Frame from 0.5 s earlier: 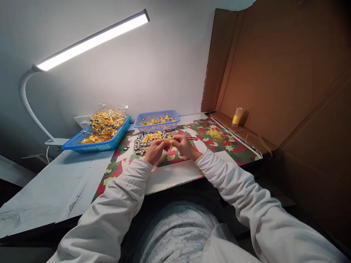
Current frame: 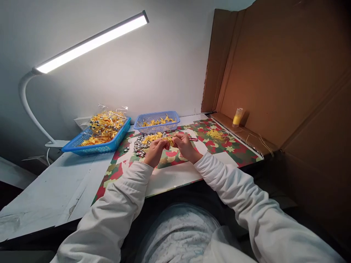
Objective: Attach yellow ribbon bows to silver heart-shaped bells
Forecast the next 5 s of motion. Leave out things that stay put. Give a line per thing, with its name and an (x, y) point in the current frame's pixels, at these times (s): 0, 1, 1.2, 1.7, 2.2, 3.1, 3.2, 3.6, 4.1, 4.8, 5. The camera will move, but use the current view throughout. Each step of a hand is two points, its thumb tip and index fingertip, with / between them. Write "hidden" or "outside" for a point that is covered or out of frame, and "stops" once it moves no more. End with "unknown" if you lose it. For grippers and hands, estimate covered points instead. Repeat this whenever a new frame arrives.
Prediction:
red-handled thread snips: (193, 139) (193, 139) (193, 139) (193, 139) (193, 139) (193, 139) (191, 139) (186, 139) (175, 140) stops
left hand: (167, 141)/(167, 148) (166, 142)/(163, 148) (165, 140)/(163, 145) (165, 141)/(166, 146) (166, 140)/(166, 144) (170, 143)/(170, 141) (170, 142)/(169, 137) (169, 143)/(166, 143) stops
right hand: (173, 139)/(178, 144) (170, 141)/(176, 146) (170, 139)/(173, 144) (172, 138)/(177, 144) (171, 139)/(173, 138) (173, 140)/(170, 140) (178, 137)/(176, 135) (185, 139)/(187, 139) (174, 139)/(178, 139) stops

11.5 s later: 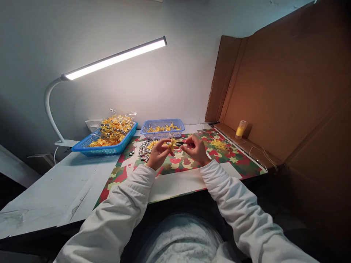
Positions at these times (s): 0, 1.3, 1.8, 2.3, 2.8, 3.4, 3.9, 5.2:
yellow ribbon bow with silver bell: (172, 145) (175, 146) (176, 148) (174, 147) (171, 143) (159, 126) (184, 135) (180, 138)
red-handled thread snips: (182, 144) (181, 144) (181, 144) (187, 139) (197, 136) (196, 142) hidden hidden
left hand: (174, 148)/(172, 143) (177, 150)/(176, 151) (175, 152)/(177, 152) (178, 151)/(174, 150) (172, 142)/(166, 142) (163, 125)/(158, 126) (185, 136)/(183, 135) (183, 141)/(180, 139)
right hand: (180, 147)/(187, 145) (182, 143)/(183, 149) (181, 143)/(184, 150) (182, 140)/(186, 145) (192, 135)/(191, 139) (200, 147)/(199, 144) (181, 136)/(181, 139) (195, 133)/(195, 136)

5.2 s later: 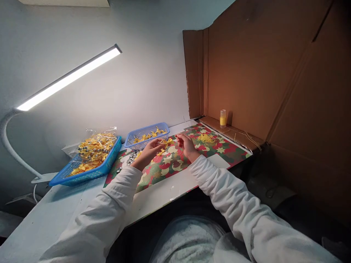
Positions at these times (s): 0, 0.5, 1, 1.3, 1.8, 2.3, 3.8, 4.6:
silver heart-shaped bell: hidden hidden (145, 157) (156, 151) (153, 154) stops
yellow ribbon bow: hidden hidden (163, 152) (160, 149) (156, 153) stops
left hand: (167, 146)/(165, 143) (140, 143)/(135, 138) (149, 159)/(149, 159) (162, 153)/(163, 155) (154, 150)/(156, 151) (161, 156)/(160, 161) (159, 156)/(158, 158) (155, 156)/(154, 158)
right hand: (177, 135)/(178, 138) (179, 138)/(180, 141) (164, 155)/(165, 157) (159, 149)/(161, 151) (154, 159)/(157, 159) (154, 155)/(156, 155) (157, 152)/(158, 153) (156, 156)/(159, 157)

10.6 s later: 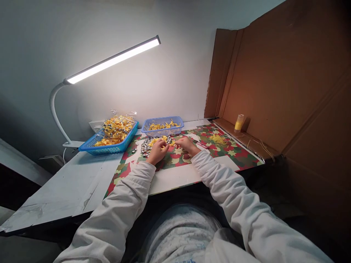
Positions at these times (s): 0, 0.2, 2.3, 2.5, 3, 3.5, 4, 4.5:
red-handled thread snips: (202, 145) (202, 145) (195, 142) (191, 132) (175, 141) (174, 140) (173, 141) (190, 137)
left hand: (169, 145)/(166, 149) (169, 145)/(165, 149) (171, 142)/(170, 145) (170, 141)/(169, 144) (169, 140)/(168, 143) (171, 141)/(170, 144) (171, 142)/(170, 145) (168, 138)/(167, 141)
right hand: (175, 144)/(177, 148) (176, 144)/(177, 148) (193, 144)/(197, 142) (189, 135)/(191, 136) (173, 138)/(175, 145) (172, 139)/(174, 144) (172, 139)/(175, 145) (189, 133)/(190, 138)

